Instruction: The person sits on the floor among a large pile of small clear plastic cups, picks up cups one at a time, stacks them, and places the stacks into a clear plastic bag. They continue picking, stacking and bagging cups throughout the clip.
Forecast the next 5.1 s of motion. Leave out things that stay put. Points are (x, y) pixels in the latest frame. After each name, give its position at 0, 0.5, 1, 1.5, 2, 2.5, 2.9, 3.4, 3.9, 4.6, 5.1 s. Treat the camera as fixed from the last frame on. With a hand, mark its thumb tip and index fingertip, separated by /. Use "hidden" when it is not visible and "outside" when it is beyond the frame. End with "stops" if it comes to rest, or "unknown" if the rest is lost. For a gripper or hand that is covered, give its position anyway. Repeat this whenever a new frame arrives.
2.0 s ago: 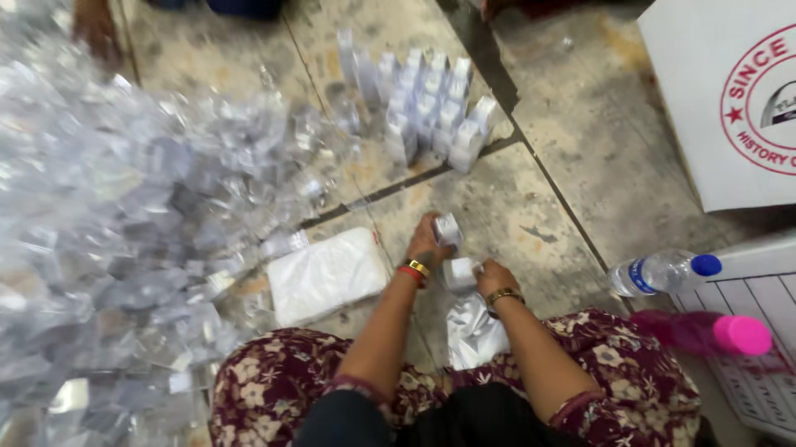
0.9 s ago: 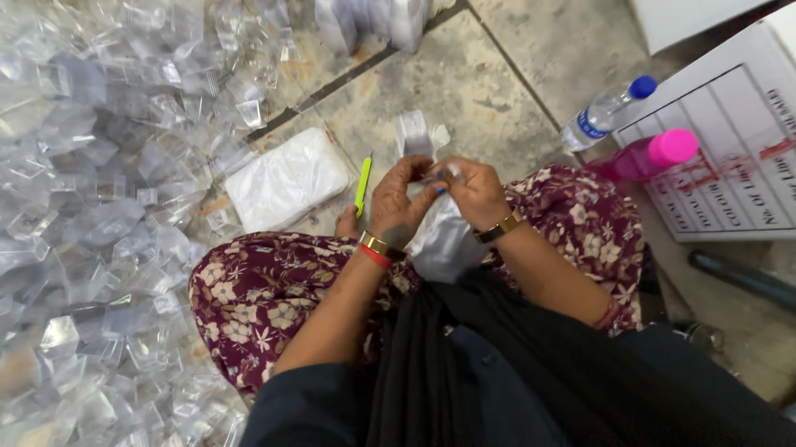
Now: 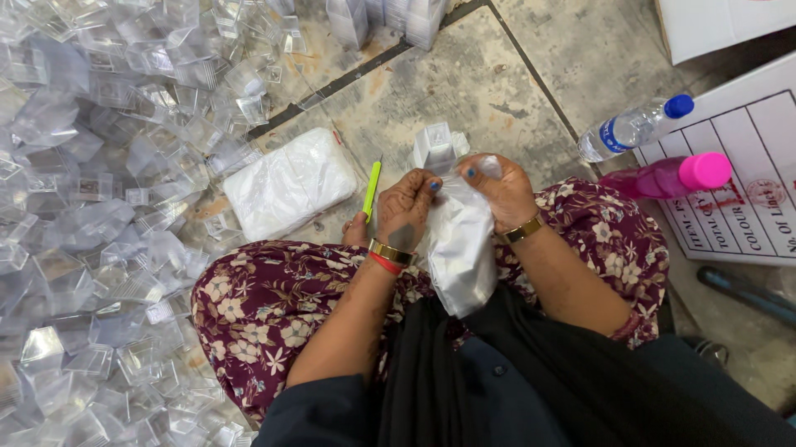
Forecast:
bunch of clear plastic bags: (460, 246) (483, 252) (465, 220) (454, 210) (528, 139) (490, 160) (486, 168) (456, 213) (447, 221) (462, 219) (456, 204)
stack of clear plastic cups: (433, 147) (433, 147) (433, 147) (432, 130) (509, 49) outside outside outside outside hidden hidden
stack of clear plastic cups: (458, 144) (458, 144) (439, 150) (430, 152) (504, 83) outside outside outside outside hidden hidden
stack of clear plastic cups: (423, 22) (423, 22) (423, 22) (423, 22) (423, 22) outside (435, 136) stops
left hand: (436, 182)/(437, 184) (434, 182)/(443, 177) (387, 123)/(394, 111) (416, 153)/(411, 135) (498, 103)/(486, 101) outside (433, 152)/(425, 123) (425, 154)/(424, 149) (432, 157)/(430, 153) (407, 143)/(417, 145) (414, 134)/(413, 136)
right hand: (468, 171)/(464, 167) (485, 175)/(480, 177) (461, 143)/(455, 138) (447, 132)/(453, 133) (582, 71)/(582, 62) (515, 86)/(505, 83) (507, 91)/(496, 94) (456, 144)/(451, 140) (450, 145)/(444, 147) (469, 149)/(453, 150) (454, 135)/(451, 134)

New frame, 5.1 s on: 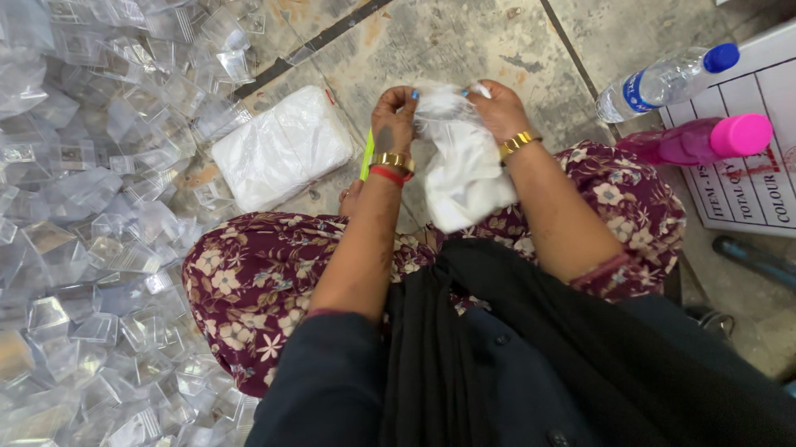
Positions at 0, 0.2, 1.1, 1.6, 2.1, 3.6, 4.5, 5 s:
bunch of clear plastic bags: (463, 168) (455, 175) (453, 194) (456, 176) (456, 228) (467, 171) (480, 153) (457, 164)
stack of clear plastic cups: (442, 106) (442, 106) (440, 115) (461, 131) hidden (450, 121) outside outside
stack of clear plastic cups: hidden hidden outside (436, 103) (437, 99) (447, 99) outside outside
stack of clear plastic cups: hidden hidden hidden hidden outside outside outside (409, 112)
left hand: (416, 89)/(415, 91) (416, 100)/(410, 103) outside (434, 134)/(424, 71) (446, 144)/(442, 137) (441, 131)/(429, 97) outside (408, 125)/(400, 85)
right hand: (461, 88)/(458, 87) (456, 101)/(457, 107) (462, 134)/(466, 125) (469, 85)/(469, 92) (466, 152)/(457, 132) (490, 87)/(483, 79) (513, 64)/(498, 59) (470, 75)/(466, 75)

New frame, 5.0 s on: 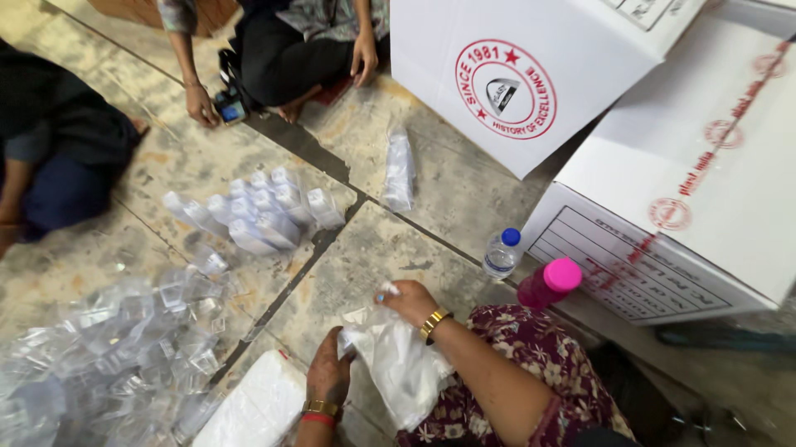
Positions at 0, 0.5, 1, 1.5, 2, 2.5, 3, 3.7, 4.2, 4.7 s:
bunch of clear plastic bags: (400, 366) (398, 410) (395, 412) (405, 417) (415, 380) (409, 388) (408, 392) (408, 367) (405, 434) (418, 422)
stack of clear plastic cups: (350, 339) (354, 341) (354, 341) (354, 341) (354, 341) (379, 347) (381, 358) hidden hidden hidden
stack of clear plastic cups: hidden hidden (265, 243) (265, 243) (265, 243) (265, 243) (328, 305) (355, 338) (329, 349) (329, 349)
left hand: (352, 350)/(335, 323) (364, 400)/(350, 386) (356, 371)/(359, 373) (359, 370)/(358, 370) (324, 337)/(324, 335) (292, 259)/(263, 257) (330, 305)/(326, 286) (365, 349)/(329, 317) (362, 378)/(353, 366) (326, 359)/(328, 354)
right hand: (379, 297)/(379, 296) (380, 361)/(380, 357) (372, 365)/(370, 358) (374, 356)/(371, 350) (371, 336)/(366, 328) (385, 330)/(389, 322) (391, 333)/(392, 329) (377, 295)/(380, 300) (383, 352)/(371, 352) (386, 355)/(378, 368)

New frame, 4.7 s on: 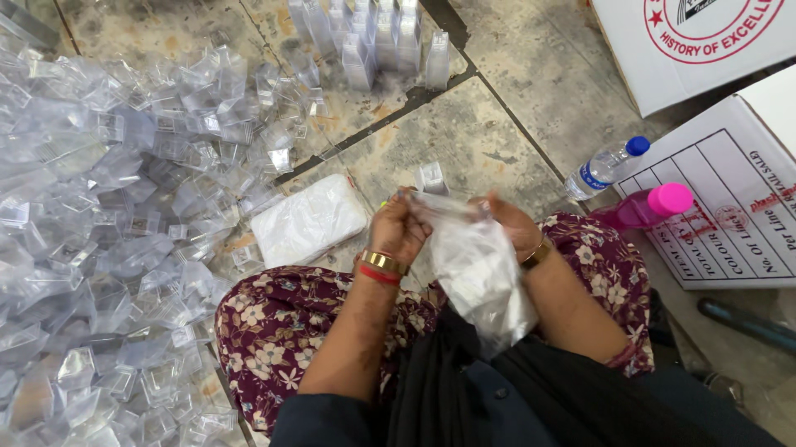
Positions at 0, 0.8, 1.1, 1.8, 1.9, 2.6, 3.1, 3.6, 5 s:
bunch of clear plastic bags: (479, 273) (466, 230) (485, 208) (468, 220) (469, 217) (455, 276) (457, 269) (453, 252) (444, 257)
stack of clear plastic cups: hidden (456, 184) (507, 135) (533, 36) (533, 36) (533, 36) hidden hidden hidden
stack of clear plastic cups: (430, 179) (453, 176) (504, 110) (540, 16) (540, 16) (540, 16) hidden hidden hidden
stack of clear plastic cups: (437, 61) (437, 61) (437, 61) (438, 149) (433, 191) (430, 201) (430, 201) (430, 201) (437, 206)
stack of clear plastic cups: (357, 63) (357, 63) (357, 63) (357, 63) (357, 63) (357, 63) (357, 63) (357, 63) (409, 149)
left hand: (410, 194)/(415, 189) (439, 208)/(431, 183) (502, 150)/(480, 155) (438, 172)/(435, 146) (432, 205)/(429, 177) (426, 219)/(425, 221) (416, 205)/(421, 207) (403, 196)/(403, 194) (421, 186)/(399, 147)
right hand: (480, 204)/(464, 214) (484, 169)/(481, 159) (543, 144)/(541, 139) (498, 157)/(483, 158) (491, 154)/(474, 157) (444, 214)/(436, 211) (461, 198)/(443, 208) (451, 192)/(447, 192) (450, 204)/(452, 213)

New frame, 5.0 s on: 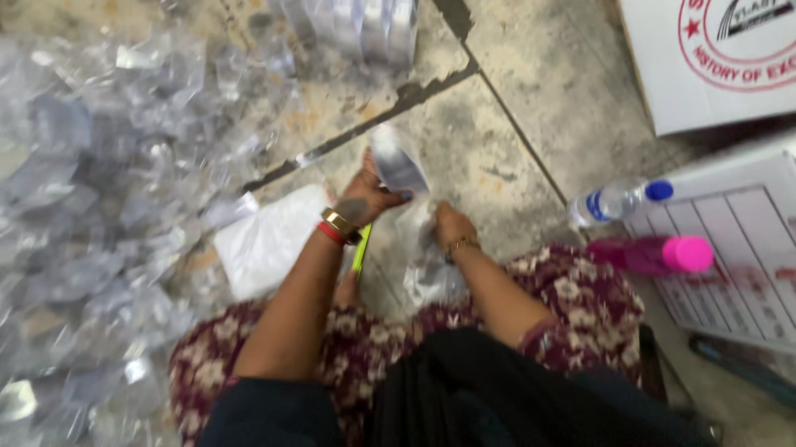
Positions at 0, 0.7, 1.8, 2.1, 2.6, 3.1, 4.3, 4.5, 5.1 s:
bunch of clear plastic bags: (430, 267) (446, 317) (445, 291) (451, 235) (472, 257) (486, 243) (454, 261) (429, 285) (443, 276)
stack of clear plastic cups: (425, 223) hidden hidden hidden (421, 218) (507, 109) (507, 109) hidden hidden
stack of clear plastic cups: (397, 159) (413, 211) (413, 211) (413, 211) (416, 195) (507, 73) (507, 73) hidden hidden
left hand: (408, 199)/(385, 151) (445, 271)/(423, 230) (385, 216)/(396, 220) (395, 189)/(397, 177) (424, 229)/(404, 203) (462, 86)/(430, 75) (426, 224)/(407, 187) (430, 255)/(419, 227) (408, 226)/(411, 229)
right hand: (440, 211)/(441, 220) (462, 241)/(433, 234) (454, 237)/(443, 251) (443, 184)/(438, 185) (474, 179)/(472, 170) (522, 166)/(521, 160) (434, 190)/(425, 195) (431, 233)/(421, 233) (446, 215)/(435, 218)

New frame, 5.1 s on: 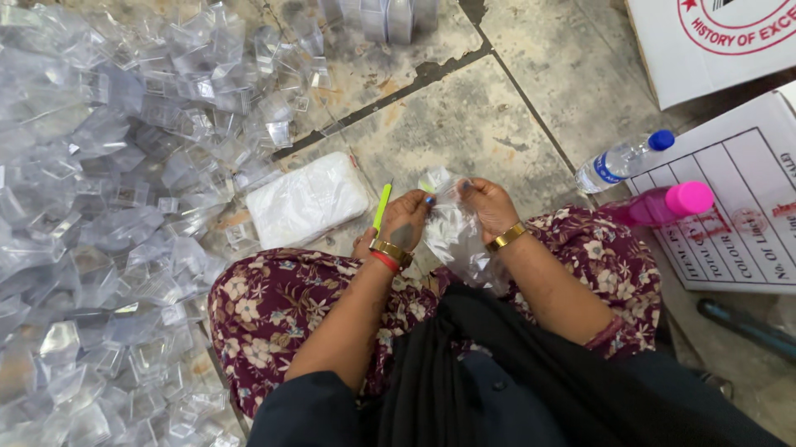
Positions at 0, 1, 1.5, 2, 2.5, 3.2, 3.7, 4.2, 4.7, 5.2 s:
bunch of clear plastic bags: (460, 242) (454, 242) (453, 243) (463, 231) (503, 188) (465, 229) (460, 195) (442, 200) (516, 71) (524, 21)
stack of clear plastic cups: (438, 184) (441, 211) (440, 217) (440, 189) (467, 198) hidden hidden (437, 208) (516, 98) (522, 51)
stack of clear plastic cups: (373, 22) (373, 22) (380, 80) (399, 151) (437, 168) (440, 167) (440, 167) (437, 185) (518, 57) (529, 3)
left hand: (427, 195)/(429, 199) (401, 70)/(365, 52) (388, 92)/(367, 72) (417, 170)/(387, 141) (433, 188)/(415, 140) (446, 211)/(445, 214) (415, 156)/(416, 151) (440, 210)/(429, 177) (501, 102)/(484, 97) (357, 193)/(338, 173)
right hand: (464, 181)/(453, 187) (465, 188)/(467, 192) (466, 186)/(466, 201) (463, 182)/(468, 179) (494, 189)/(495, 169) (473, 201)/(468, 196) (463, 150)/(460, 159) (465, 157)/(464, 149) (562, 117)/(569, 112) (461, 166)/(458, 153)

